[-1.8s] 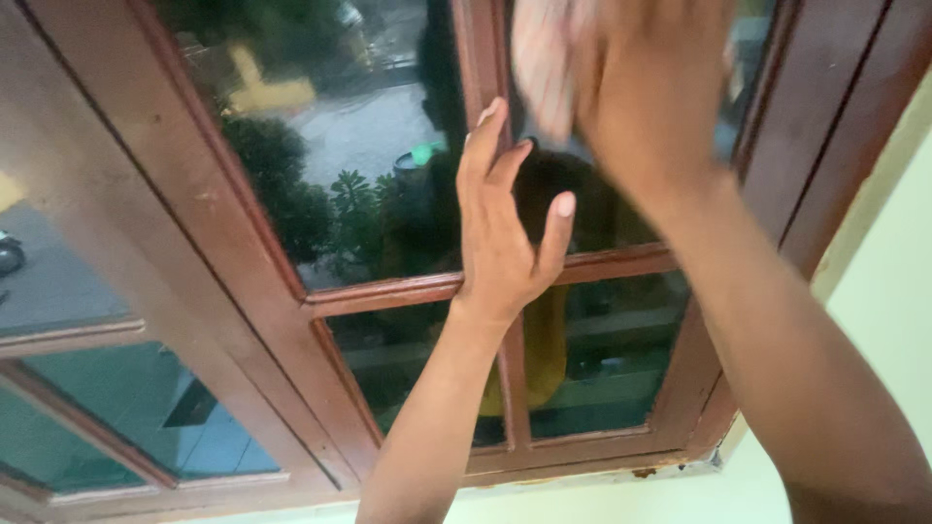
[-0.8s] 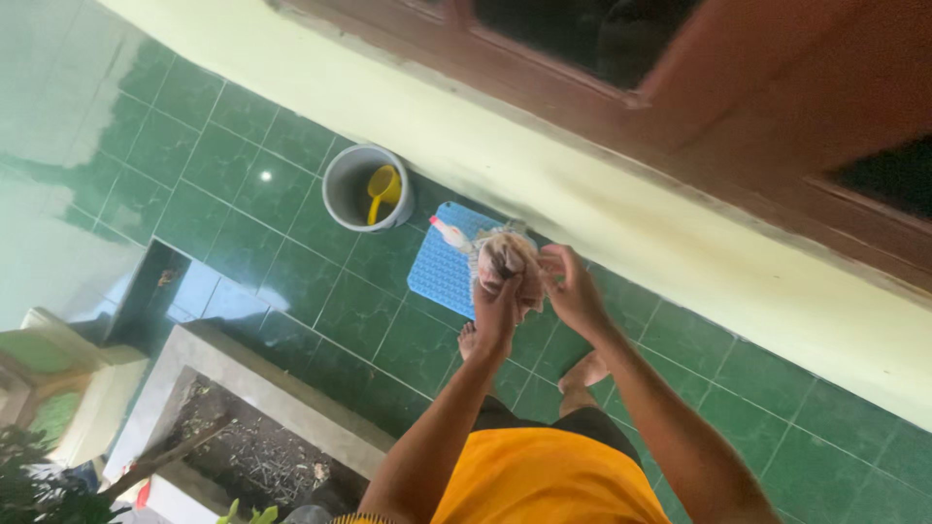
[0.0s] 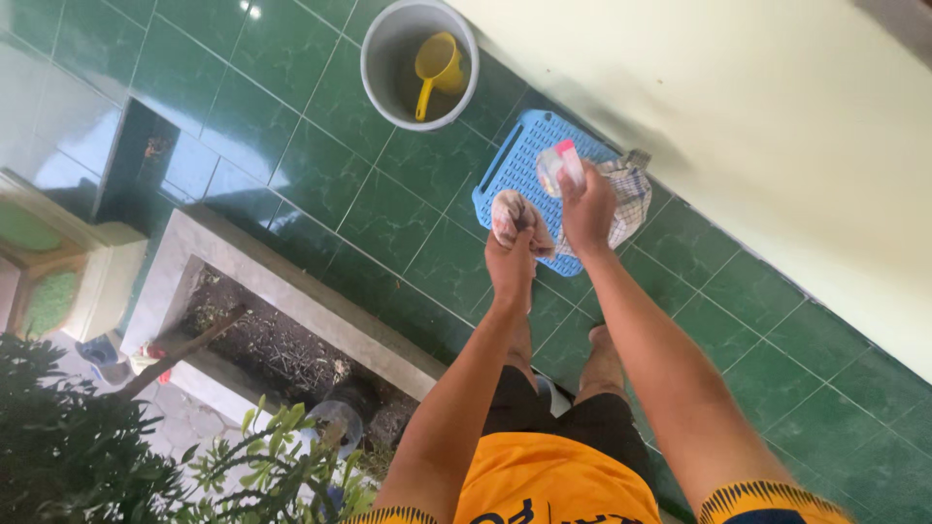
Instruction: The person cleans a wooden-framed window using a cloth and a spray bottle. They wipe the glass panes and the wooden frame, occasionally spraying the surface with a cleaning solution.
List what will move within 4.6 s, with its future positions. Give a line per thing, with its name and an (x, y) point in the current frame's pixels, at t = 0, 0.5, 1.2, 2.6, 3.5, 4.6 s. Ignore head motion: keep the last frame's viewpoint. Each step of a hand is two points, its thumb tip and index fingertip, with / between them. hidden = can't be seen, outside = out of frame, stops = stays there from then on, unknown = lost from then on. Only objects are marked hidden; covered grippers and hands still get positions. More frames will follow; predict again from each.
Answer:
pink striped cloth: (518, 221) (595, 202) hidden outside outside (618, 350)
spray bottle with pink nozzle: (561, 166) (829, 349) hidden hidden hidden (773, 434)
left hand: (528, 229)/(527, 220) (609, 221)/(612, 203) unknown
right hand: (561, 174)/(572, 163) (724, 286)/(761, 272) unknown

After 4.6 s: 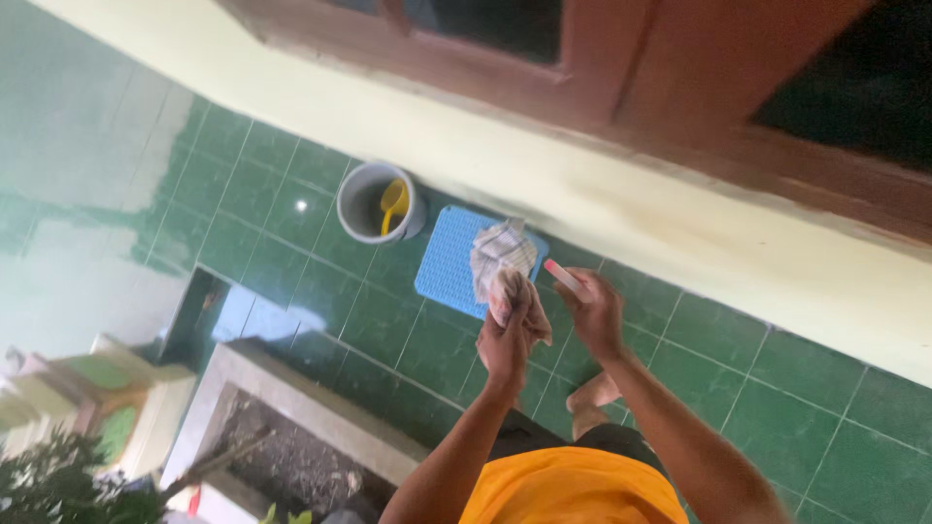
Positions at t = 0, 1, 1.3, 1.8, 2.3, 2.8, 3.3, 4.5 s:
pink striped cloth: (515, 303) (457, 302) (492, 271) (756, 185) hidden outside outside outside
spray bottle with pink nozzle: (571, 284) (488, 267) (452, 270) (452, 270) hidden hidden hidden hidden
left hand: (523, 305)/(519, 290) (467, 306)/(464, 298) (495, 284)/(496, 272) (713, 227)/(720, 154) outside unknown
right hand: (558, 284)/(568, 273) (497, 280)/(501, 261) (506, 273)/(520, 243) (797, 199)/(784, 157) unknown

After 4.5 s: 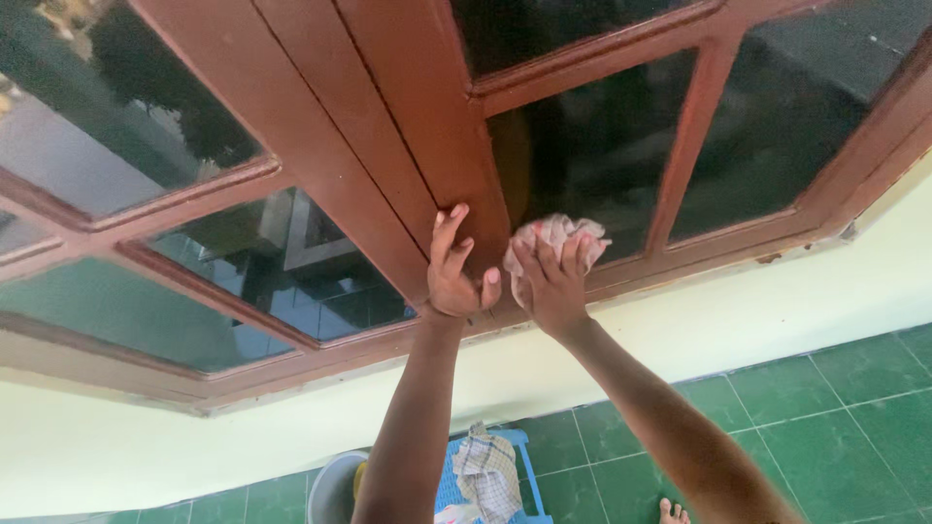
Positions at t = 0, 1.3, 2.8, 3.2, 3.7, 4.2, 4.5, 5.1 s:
pink striped cloth: (555, 250) (507, 240) (495, 228) (490, 234) (485, 234) (505, 225) (494, 241) (500, 230)
left hand: (488, 268)/(468, 237) (493, 285)/(458, 248) (485, 289)/(447, 245) (481, 292)/(441, 247) (477, 295)/(441, 250) (476, 298)/(436, 250) (478, 298)/(441, 248) (484, 298)/(445, 248)
right hand: (511, 269)/(513, 235) (481, 265)/(488, 234) (475, 259)/(494, 221) (481, 229)/(488, 213) (468, 235)/(484, 221) (502, 240)/(504, 223) (479, 250)/(485, 231) (488, 236)/(495, 218)

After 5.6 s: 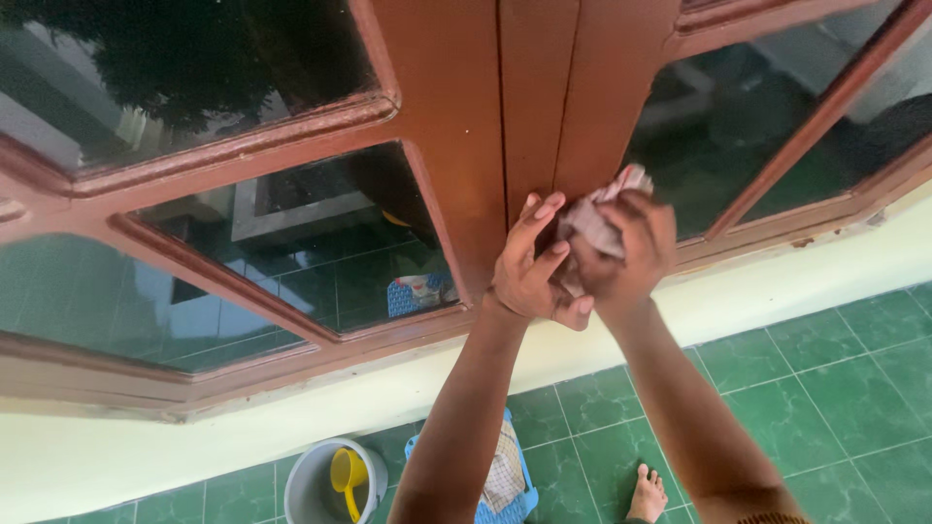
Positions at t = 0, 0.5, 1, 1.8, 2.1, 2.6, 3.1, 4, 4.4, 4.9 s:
pink striped cloth: (601, 218) (610, 218) (607, 218) (609, 225) (607, 233) (604, 224) (605, 223) (591, 252) (574, 187) (656, 118)
left hand: (591, 297)/(563, 237) (594, 296)/(571, 237) (595, 296)/(567, 238) (600, 297)/(573, 241) (602, 296)/(575, 237) (595, 304)/(567, 241) (597, 302)/(573, 240) (573, 304)/(552, 243) (547, 308)/(523, 251) (522, 306)/(490, 257)
right hand: (581, 222)/(603, 203) (590, 226)/(615, 204) (590, 222)/(616, 204) (590, 233)/(616, 211) (584, 245)/(616, 221) (588, 230)/(616, 209) (589, 230)/(615, 216) (561, 270)/(575, 242) (557, 265)/(563, 213) (625, 190)/(661, 154)

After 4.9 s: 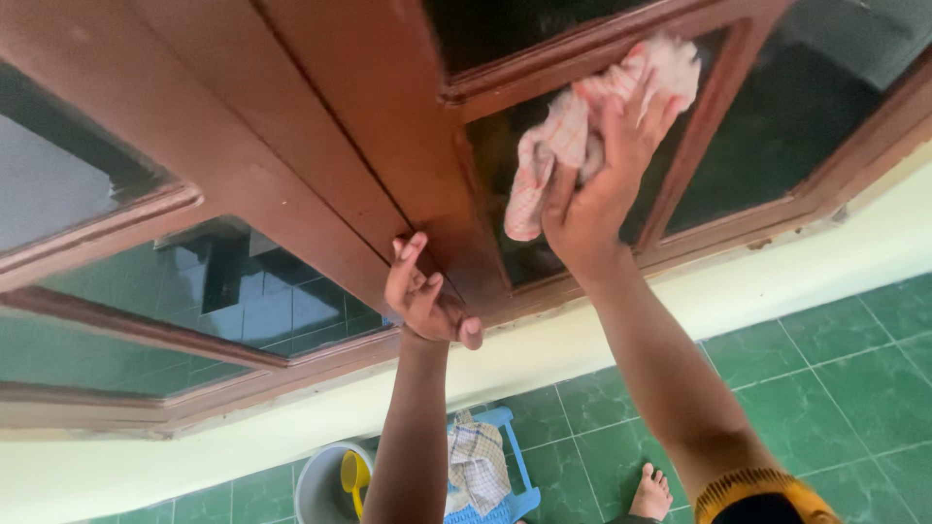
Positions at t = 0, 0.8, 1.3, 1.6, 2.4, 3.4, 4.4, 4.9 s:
pink striped cloth: (597, 124) (568, 220) (617, 168) (570, 277) (695, 171) (797, 139) (837, 148) outside
left hand: (470, 318)/(433, 272) (557, 259)/(544, 214) (549, 264)/(517, 213) (538, 267)/(513, 217) (586, 247)/(565, 211) (763, 202)/(778, 183) (791, 203)/(800, 170) outside/(929, 57)
right hand: (572, 197)/(606, 158) (504, 251)/(524, 198) (587, 193)/(647, 138) (527, 291)/(551, 251) (667, 185)/(745, 125) (750, 187)/(776, 128) (787, 188)/(816, 134) outside

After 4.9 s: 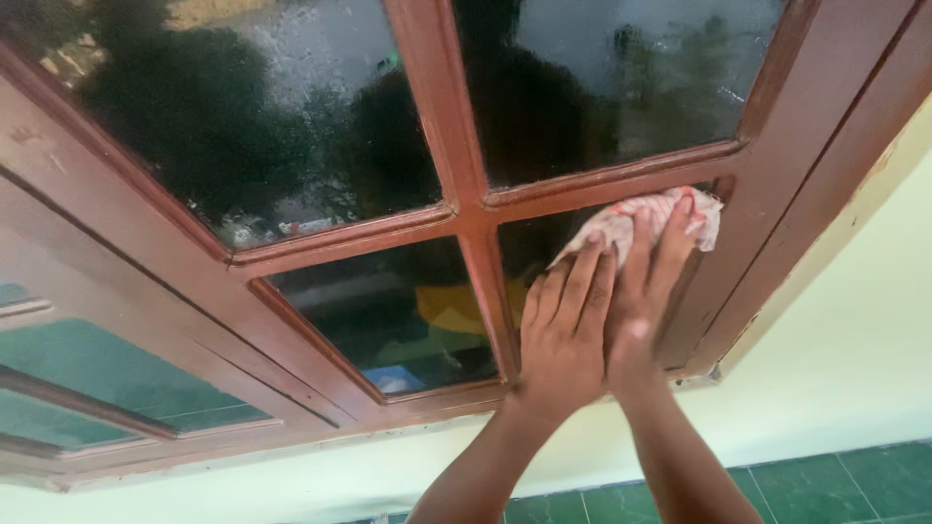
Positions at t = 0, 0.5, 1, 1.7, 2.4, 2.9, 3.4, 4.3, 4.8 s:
pink striped cloth: (638, 233) (590, 243) (574, 344) (565, 245) (446, 294) (385, 343) (437, 375) (540, 204) (519, 23)
left hand: (627, 321)/(602, 256) (622, 368)/(566, 271) (583, 422)/(554, 358) (474, 402)/(441, 357) (348, 416)/(315, 379) (306, 431)/(278, 389) (370, 436)/(352, 386) (496, 423)/(460, 363) (493, 246)/(480, 135)
right hand: (624, 316)/(662, 236) (572, 266)/(603, 224) (550, 361)/(580, 336) (531, 298)/(568, 261) (424, 324)/(465, 291) (359, 362)/(392, 317) (425, 389)/(446, 354) (529, 250)/(600, 165) (530, 166)/outside

